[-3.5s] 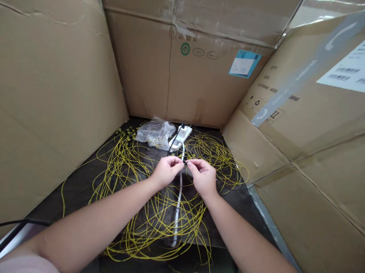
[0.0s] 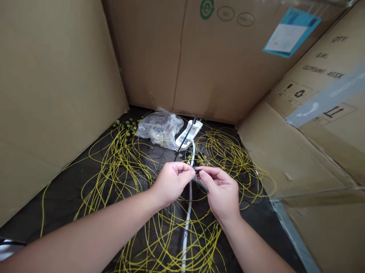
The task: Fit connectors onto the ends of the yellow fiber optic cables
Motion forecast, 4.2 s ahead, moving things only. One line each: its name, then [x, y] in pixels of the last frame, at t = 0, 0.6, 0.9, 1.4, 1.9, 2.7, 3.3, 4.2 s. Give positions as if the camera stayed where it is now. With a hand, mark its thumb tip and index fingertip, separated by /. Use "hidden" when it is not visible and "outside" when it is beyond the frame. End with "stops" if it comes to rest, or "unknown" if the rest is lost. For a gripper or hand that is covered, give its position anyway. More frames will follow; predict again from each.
left hand: [197, 172]/[196, 177] [197, 171]/[197, 176] [196, 174]/[198, 175] [194, 174]/[196, 177] [195, 172]/[197, 178] [198, 172]/[190, 177] stops

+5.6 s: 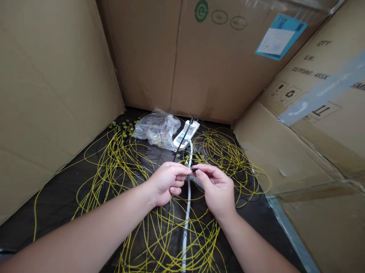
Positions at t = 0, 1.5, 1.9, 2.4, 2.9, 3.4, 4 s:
small black connector: [194, 171] [196, 179] [197, 183] [198, 181] [198, 179] [198, 182] [201, 179]
yellow fiber optic cable: [190, 171] [193, 179] [194, 182] [195, 180] [195, 179] [195, 181] [198, 178]
left hand: [193, 171]/[186, 174] [193, 180]/[185, 179] [194, 182]/[185, 180] [196, 180]/[190, 182] [196, 181]/[190, 181] [196, 181]/[191, 183] [201, 178]/[198, 180]
right hand: [199, 171]/[197, 168] [199, 181]/[197, 182] [200, 184]/[198, 185] [201, 184]/[200, 186] [201, 183]/[198, 183] [201, 184]/[198, 182] [204, 180]/[202, 181]

